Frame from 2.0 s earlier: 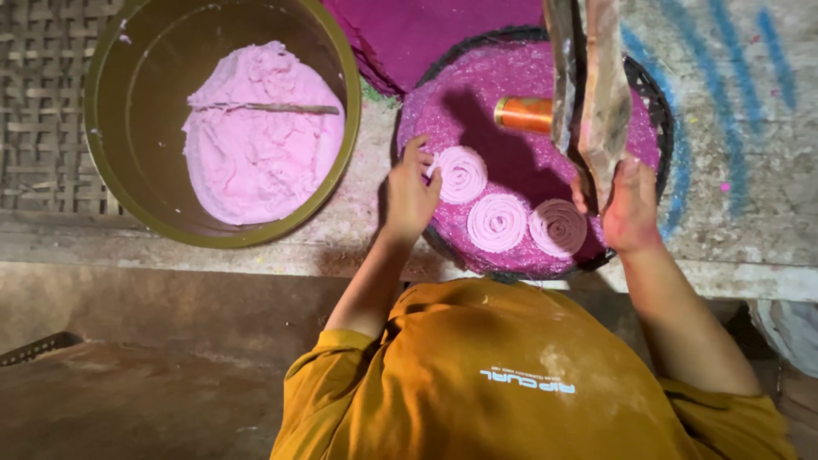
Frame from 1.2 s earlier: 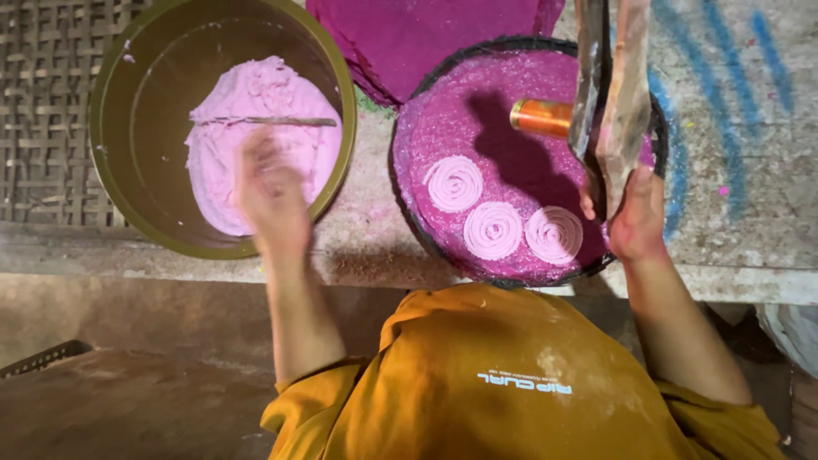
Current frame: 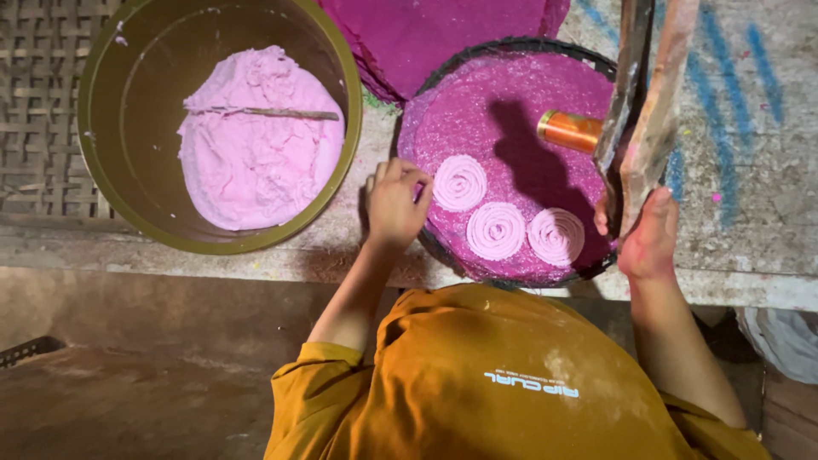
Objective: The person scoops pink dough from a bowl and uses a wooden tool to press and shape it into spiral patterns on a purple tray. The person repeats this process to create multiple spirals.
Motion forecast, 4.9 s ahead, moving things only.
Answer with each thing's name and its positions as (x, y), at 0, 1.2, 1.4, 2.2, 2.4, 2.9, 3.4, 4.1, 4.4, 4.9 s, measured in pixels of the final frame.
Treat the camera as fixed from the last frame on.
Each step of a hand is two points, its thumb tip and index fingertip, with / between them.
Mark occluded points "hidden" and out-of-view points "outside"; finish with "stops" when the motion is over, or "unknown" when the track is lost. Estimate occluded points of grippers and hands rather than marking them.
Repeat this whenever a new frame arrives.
wooden dough press: (633, 134) (629, 146) (635, 146) (406, 452) (347, 443) (167, 283) (28, 280) (24, 257) (117, 262) (197, 244)
wooden-handled dough knife: (266, 112) (266, 112) (266, 112) (266, 112) (266, 112) (252, 124) (239, 136) (306, 237) (291, 189) (254, 231)
left hand: (426, 187)/(425, 186) (417, 209)/(425, 189) (417, 203)/(424, 184) (371, 422)/(396, 393) (311, 441)/(324, 399) (177, 334)/(198, 300) (73, 285)/(15, 279) (73, 262)/(1, 258) (153, 259)/(82, 239) (217, 264)/(196, 225)
right hand: (670, 191)/(615, 182) (668, 198)/(614, 188) (669, 202)/(614, 187) (463, 455)/(459, 415) (423, 432)/(425, 395) (172, 155)/(111, 180) (242, 161)/(239, 154) (301, 290)/(260, 267) (283, 228)/(285, 227) (242, 281)/(200, 271)

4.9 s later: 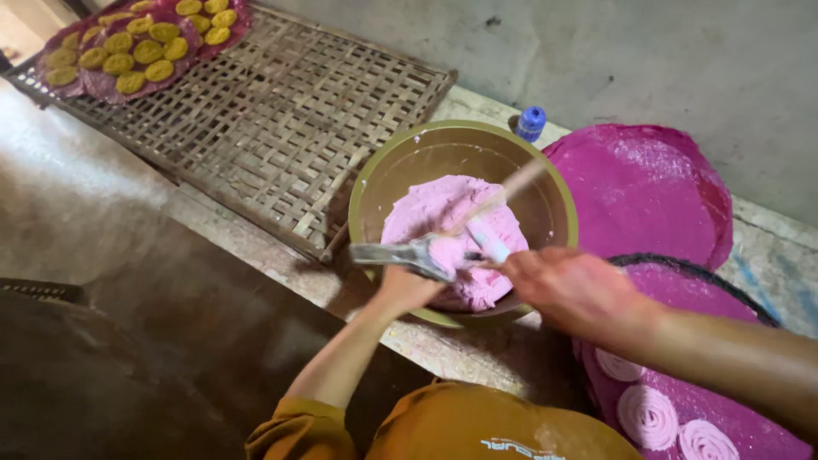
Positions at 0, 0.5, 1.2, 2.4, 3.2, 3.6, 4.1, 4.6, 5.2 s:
wooden dough press: (445, 249) (444, 240) (414, 199) (547, 339) outside outside outside (685, 353) (672, 302)
round purple tray with black rim: (690, 364) (690, 364) (690, 364) (690, 364) (619, 322) (664, 327) (659, 323) (690, 328) (690, 328)
wooden-handled dough knife: (492, 263) (476, 258) (480, 208) (486, 183) stops
left hand: (449, 271)/(452, 237) (450, 240)/(444, 210) (433, 224)/(418, 196) (547, 357)/(532, 318) (590, 232)/(579, 210) (571, 295)/(553, 273) (574, 335)/(561, 309) (596, 221)/(668, 220) (582, 213)/(600, 221)
right hand: (538, 282)/(510, 260) (511, 272)/(505, 265) (503, 249)/(491, 223) (598, 382)/(603, 357) outside/(746, 429) outside/(807, 435) (792, 451)/(782, 397) (780, 397)/(701, 404) (715, 338)/(717, 398)

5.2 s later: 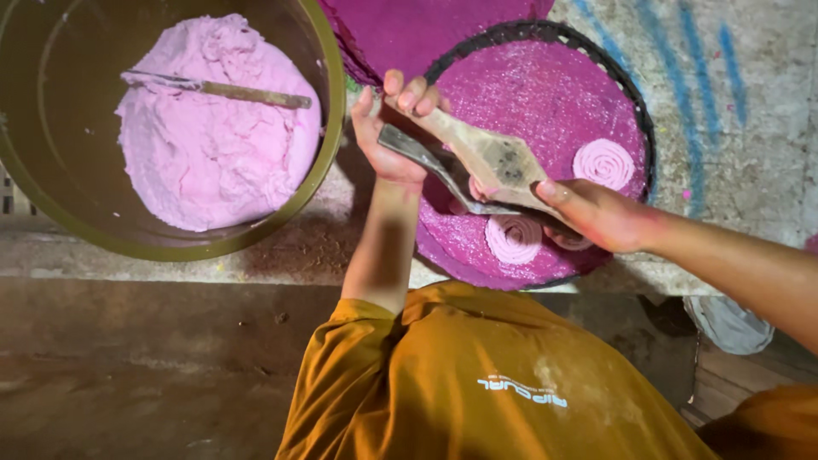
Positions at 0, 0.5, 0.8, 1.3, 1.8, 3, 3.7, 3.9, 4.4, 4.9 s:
wooden dough press: (496, 166) (510, 164) (497, 137) (528, 128) (533, 167) (571, 122) (597, 113) (617, 129) (634, 145) (647, 148)
left hand: (367, 93)/(390, 99) (357, 85)/(388, 91) (341, 47)/(377, 53) (366, 37)/(408, 42) (368, 81)/(409, 85) (435, 11)/(486, 14) (471, 155)/(477, 128) (467, 164)/(475, 146) (451, 164)/(466, 152) (461, 168)/(465, 163)
right hand: (544, 185)/(558, 234) (555, 181)/(568, 228) (550, 160)/(543, 187) (581, 145)/(582, 181) (592, 182)/(588, 234) (625, 148)/(627, 190) (637, 150)/(609, 180) (665, 168)/(612, 178) (689, 191)/(624, 183) (703, 194)/(630, 180)

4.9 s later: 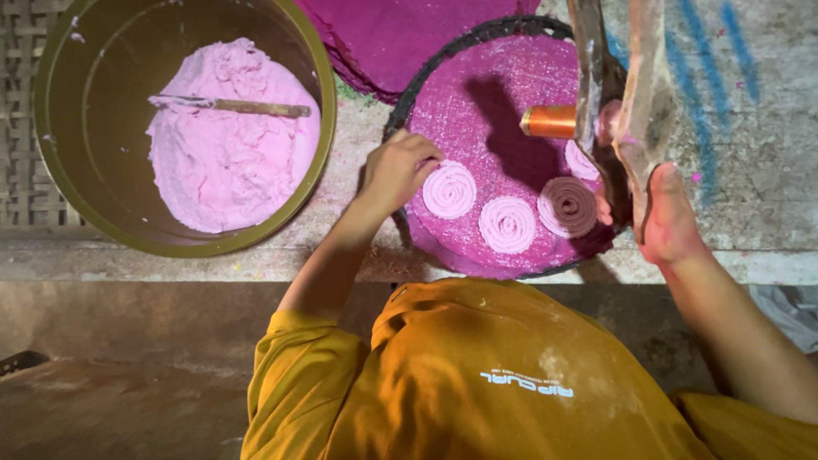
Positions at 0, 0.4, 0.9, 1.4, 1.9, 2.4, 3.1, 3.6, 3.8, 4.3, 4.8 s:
wooden dough press: (616, 121) (615, 123) (614, 124) (612, 128) (618, 127) (631, 120) (469, 161) (441, 149) (427, 143) (439, 129) (464, 131)
round purple tray with black rim: (518, 148) (518, 148) (518, 148) (518, 148) (518, 148) (507, 146) (498, 152) stops
left hand: (435, 164)/(438, 158) (417, 171)/(427, 168) (418, 179)/(427, 167) (411, 178)/(417, 173) (417, 177)/(436, 157) (389, 121)/(388, 103) (343, 107)/(376, 71) (329, 100)/(348, 107) (309, 85)/(328, 96) (304, 59)/(327, 73) (334, 68)/(354, 80)
right hand: (677, 166)/(606, 157) (677, 166)/(608, 153) (671, 167)/(605, 155) (668, 169)/(603, 157) (676, 173)/(609, 153) (685, 167)/(614, 148) (530, 163)/(515, 213) (484, 156)/(500, 174) (469, 149)/(477, 157) (486, 132)/(496, 150) (514, 132)/(535, 165)

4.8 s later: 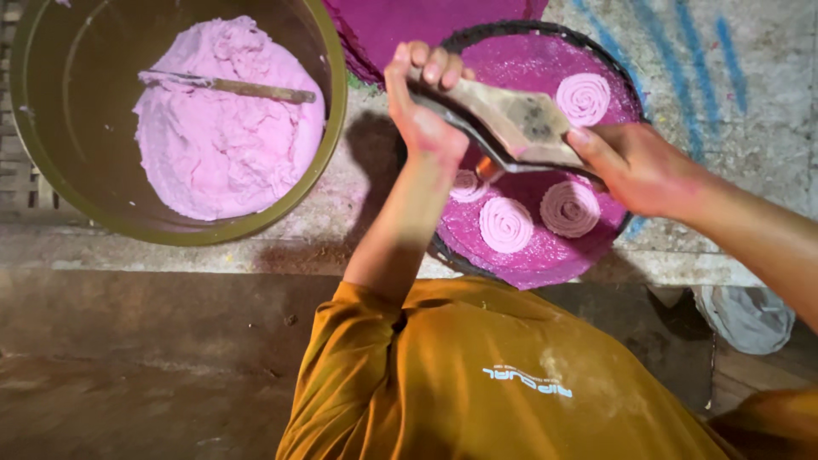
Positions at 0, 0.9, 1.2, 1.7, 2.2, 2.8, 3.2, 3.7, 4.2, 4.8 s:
wooden dough press: (521, 128) (512, 108) (459, 127) (542, 141) (542, 100) (557, 98) (565, 85) (597, 113) (608, 116) (614, 117)
left hand: (399, 53)/(417, 67) (406, 22)/(421, 39) (336, 50)/(352, 70) (437, 61)/(447, 80) (408, 29)/(473, 20) (497, 137)/(508, 118) (468, 144)/(475, 124) (446, 165)/(458, 156) (439, 171)/(454, 159) (435, 169)/(452, 155)
right hand: (572, 133)/(580, 168) (566, 113)/(575, 154) (511, 134)/(505, 150) (600, 146)/(608, 190) (594, 119)/(595, 151) (603, 116)/(604, 153) (606, 111)/(600, 150) (649, 149)/(607, 173) (665, 157)/(609, 176) (669, 161)/(612, 173)

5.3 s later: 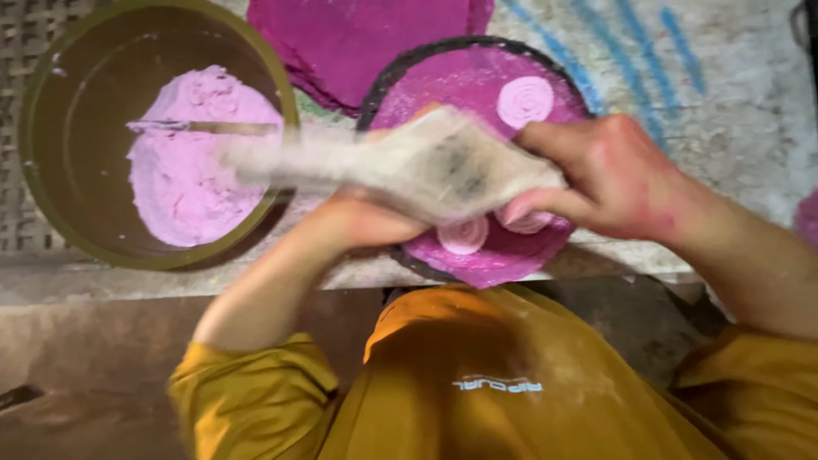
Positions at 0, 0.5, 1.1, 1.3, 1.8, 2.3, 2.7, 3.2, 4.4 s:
wooden dough press: (441, 169) (455, 448) (173, 284) (38, 243) (9, 255) (12, 256) (18, 231) (114, 224) (63, 239)
wooden-handled dough knife: (204, 126) (204, 126) (184, 140) (178, 143) (167, 150) (204, 227) (207, 201) (131, 228) (76, 257)
left hand: (440, 190)/(446, 144) (435, 438)/(463, 399) (179, 332)/(196, 281) (101, 258)/(55, 242) (62, 265)/outside (71, 263)/outside (66, 244)/outside (162, 231)/(92, 191) (105, 237)/(23, 204)
right hand: (526, 217)/(535, 162) outside/(519, 406) (171, 170)/(116, 157) (213, 152)/(221, 142) (203, 149)/(206, 146) (218, 227)/(225, 219) (230, 211)/(217, 196) (150, 246)/(148, 235) (97, 267)/(95, 249)

